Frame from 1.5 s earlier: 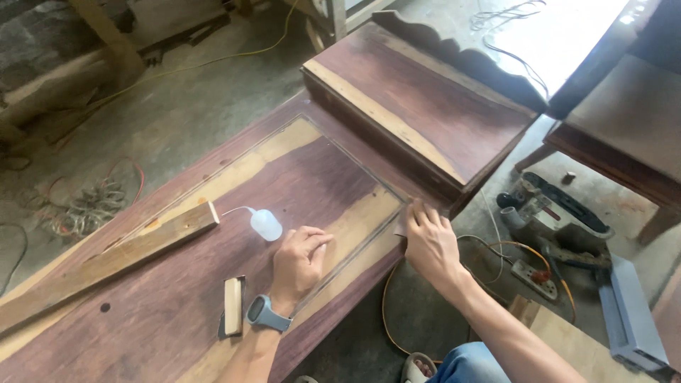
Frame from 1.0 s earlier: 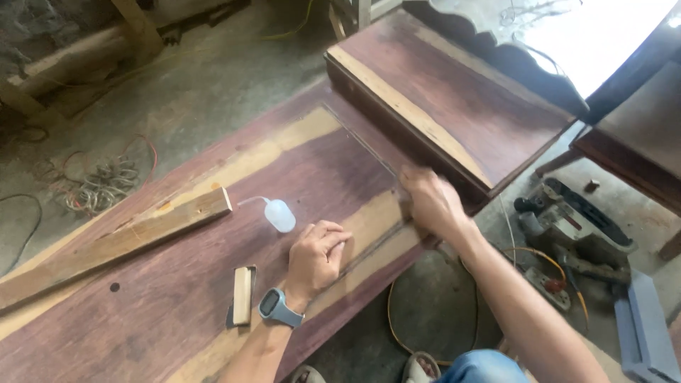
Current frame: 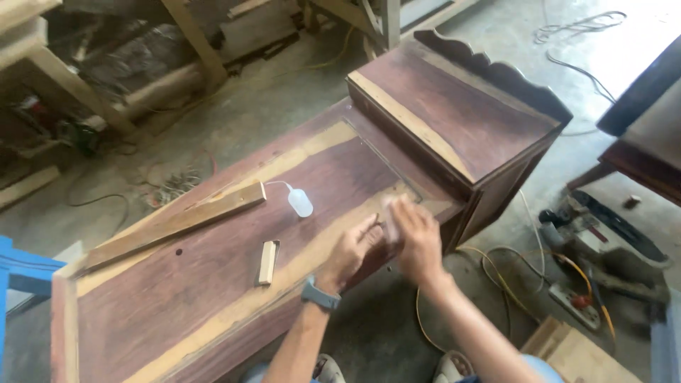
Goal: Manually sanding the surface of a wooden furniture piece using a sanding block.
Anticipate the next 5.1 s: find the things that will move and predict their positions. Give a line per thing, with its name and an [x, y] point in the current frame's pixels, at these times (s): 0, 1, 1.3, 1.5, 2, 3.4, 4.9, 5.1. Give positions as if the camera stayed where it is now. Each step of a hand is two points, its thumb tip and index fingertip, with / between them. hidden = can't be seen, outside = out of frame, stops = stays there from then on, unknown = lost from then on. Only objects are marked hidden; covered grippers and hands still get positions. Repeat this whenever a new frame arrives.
small folded piece of brown sandpaper: [390, 221] [387, 178] [388, 190] [388, 195] [389, 186] [389, 182] [384, 166] [389, 189]
left hand: [381, 228]/[379, 216] [377, 191]/[396, 175] [383, 207]/[403, 189] [381, 206]/[402, 191] [385, 196]/[388, 196] [386, 190]/[391, 194] [387, 171]/[392, 176] [404, 202]/[410, 192]
right hand: [403, 235]/[393, 205] [463, 207]/[467, 186] [473, 200]/[477, 181] [475, 200]/[479, 182] [469, 203]/[473, 182] [453, 213]/[462, 189] stops

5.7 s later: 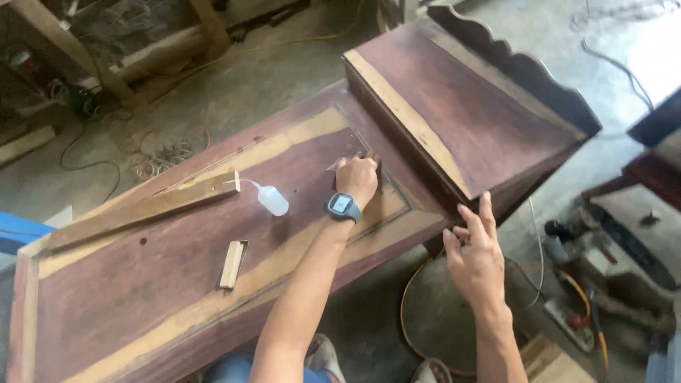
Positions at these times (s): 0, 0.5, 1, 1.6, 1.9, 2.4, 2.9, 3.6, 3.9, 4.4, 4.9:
small folded piece of brown sandpaper: [368, 161] [364, 173] [368, 158] [362, 177] [367, 166] [361, 177] [363, 177] [362, 176] [370, 155] [367, 166] [370, 180]
left hand: [368, 166]/[377, 163] [357, 182]/[373, 167] [365, 164]/[373, 159] [359, 183]/[371, 172] [362, 178]/[375, 177] [358, 185]/[370, 172] [366, 190]/[371, 177] [357, 186]/[372, 173] [366, 166]/[371, 166] [368, 172]/[374, 177] [363, 192]/[380, 176]

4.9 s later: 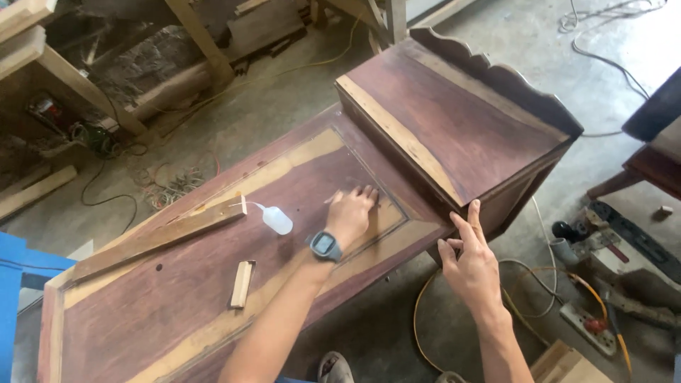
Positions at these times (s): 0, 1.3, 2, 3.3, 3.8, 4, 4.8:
small folded piece of brown sandpaper: [366, 195] [368, 194] [370, 171] [370, 190] [364, 185] [361, 187] [369, 213]
left hand: [360, 207]/[375, 191] [361, 208]/[379, 191] [368, 178]/[379, 176] [359, 202]/[378, 194] [354, 195]/[374, 179] [354, 200]/[372, 181] [361, 225]/[381, 209]
right hand: [441, 246]/[450, 216] [441, 246]/[449, 216] [443, 248]/[450, 218] [467, 242]/[461, 243] [482, 241]/[459, 248] [481, 238]/[452, 245] [503, 275]/[507, 254]

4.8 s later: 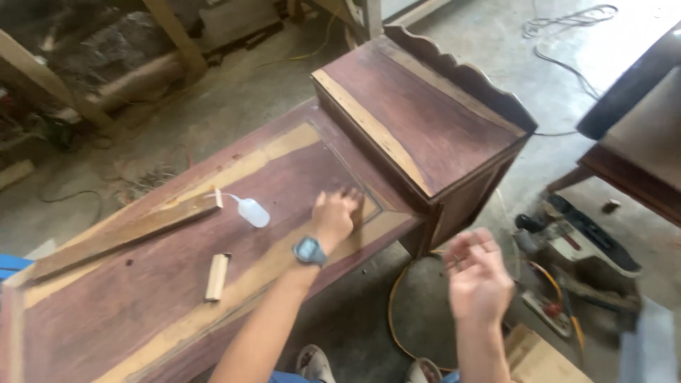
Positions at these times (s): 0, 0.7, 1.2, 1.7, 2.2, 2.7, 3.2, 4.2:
small folded piece of brown sandpaper: [351, 200] [341, 158] [346, 162] [348, 176] [335, 237] [350, 180] [340, 157] [339, 143]
left hand: [343, 212]/[363, 196] [338, 164]/[352, 161] [339, 172]/[358, 162] [345, 183]/[354, 184] [333, 265]/[326, 230] [320, 311]/[329, 273] [327, 303]/[332, 279] [323, 299]/[329, 278]
right hand: [475, 251]/[479, 233] [376, 280]/[393, 239] [379, 276]/[397, 237] [380, 274]/[398, 235] [333, 258]/[341, 227] [344, 194]/[342, 176] [352, 166]/[337, 154] [344, 152]/[336, 139]

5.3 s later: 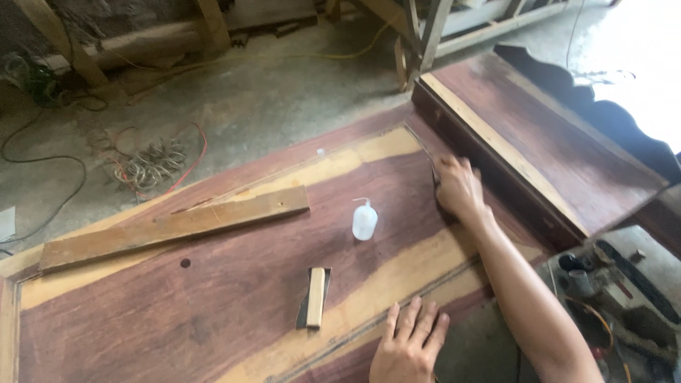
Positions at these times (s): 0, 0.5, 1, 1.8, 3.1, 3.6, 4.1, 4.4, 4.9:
small folded piece of brown sandpaper: [437, 173] [436, 156] [436, 162] [434, 159] [437, 171] [434, 162] [435, 168] [435, 163] [438, 173]
left hand: [436, 362]/[446, 316] [436, 347]/[447, 316] [438, 348]/[445, 316] [448, 350]/[447, 314] [443, 347]/[447, 313] [440, 346]/[446, 313] [441, 350]/[448, 312] [441, 347]/[447, 312] [444, 354]/[448, 312]
right hand: [448, 183]/[436, 164] [447, 159]/[435, 156] [448, 164]/[442, 167] [443, 171]/[430, 170] [443, 185]/[430, 161] [444, 177]/[428, 156] [444, 181]/[428, 160] [444, 176]/[429, 156] [454, 185]/[431, 163]

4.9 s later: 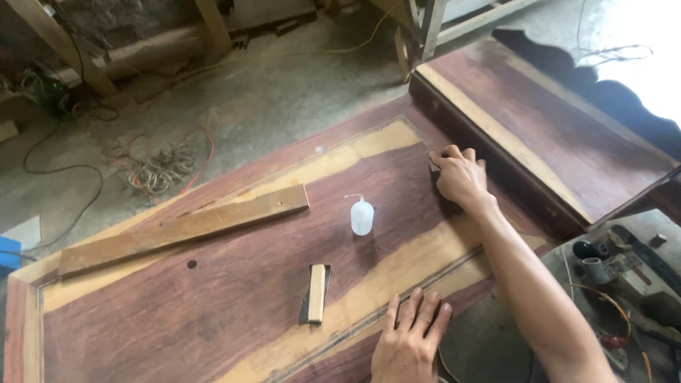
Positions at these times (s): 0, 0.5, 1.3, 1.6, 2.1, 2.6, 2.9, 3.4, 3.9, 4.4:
small folded piece of brown sandpaper: [436, 165] [436, 163] [437, 167] [430, 150] [432, 160] [428, 165] [423, 142] [417, 136] [412, 125] [409, 122]
left hand: [444, 347]/[447, 306] [459, 348]/[450, 303] [446, 339]/[449, 302] [448, 336]/[449, 303] [462, 349]/[451, 304] [445, 345]/[452, 304] [450, 337]/[453, 306] [449, 337]/[454, 305] [470, 354]/[452, 305] [467, 347]/[453, 306]
right hand: [453, 177]/[429, 156] [455, 177]/[431, 157] [455, 180]/[432, 159] [439, 162]/[424, 140] [443, 175]/[425, 153] [424, 170]/[424, 151] [419, 152]/[418, 131] [415, 138]/[411, 125] [425, 135]/[407, 118] [423, 129]/[405, 113]

